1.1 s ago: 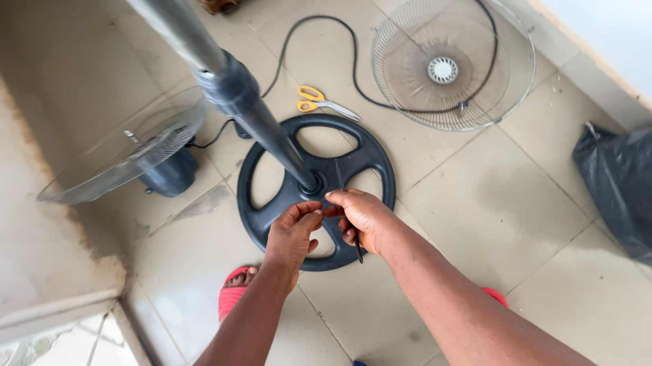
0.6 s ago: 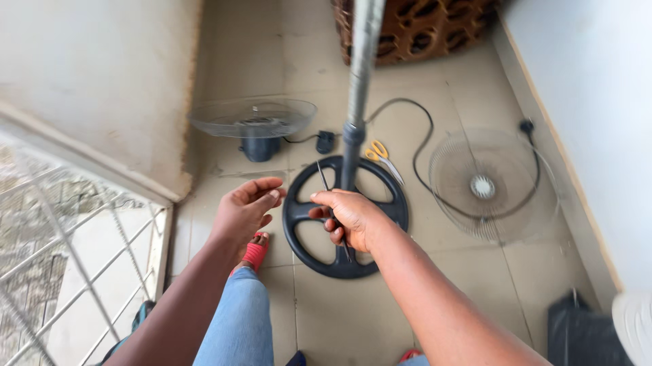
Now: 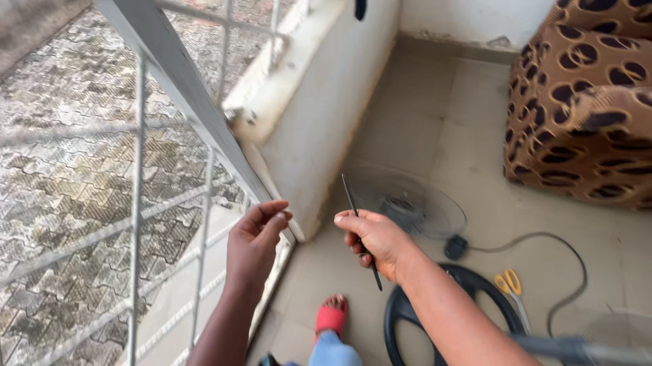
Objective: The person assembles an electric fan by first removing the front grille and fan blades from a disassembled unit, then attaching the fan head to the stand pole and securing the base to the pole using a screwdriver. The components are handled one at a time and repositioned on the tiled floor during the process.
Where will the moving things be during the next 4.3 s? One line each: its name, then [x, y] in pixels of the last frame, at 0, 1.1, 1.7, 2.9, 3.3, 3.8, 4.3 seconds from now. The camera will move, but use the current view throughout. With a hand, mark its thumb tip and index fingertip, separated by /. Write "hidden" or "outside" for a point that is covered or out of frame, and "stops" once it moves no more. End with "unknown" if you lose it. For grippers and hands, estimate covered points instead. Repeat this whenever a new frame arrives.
black-handled screwdriver: [361, 232] [256, 119] [256, 127] outside [461, 351] [432, 333] [437, 347]
small metal screw: [252, 120] [252, 120] hidden hidden hidden [432, 334] [423, 335]
left hand: [282, 219]/[286, 208] [247, 152]/[250, 149] [253, 150]/[256, 146] [457, 361]/[454, 353] [433, 332]/[430, 327] [431, 307]/[424, 278] [430, 305]/[430, 286]
right hand: [338, 222]/[339, 225] [247, 128]/[255, 124] [249, 131]/[255, 126] outside [453, 347]/[452, 350] [427, 332]/[429, 336] [431, 339]/[429, 345]

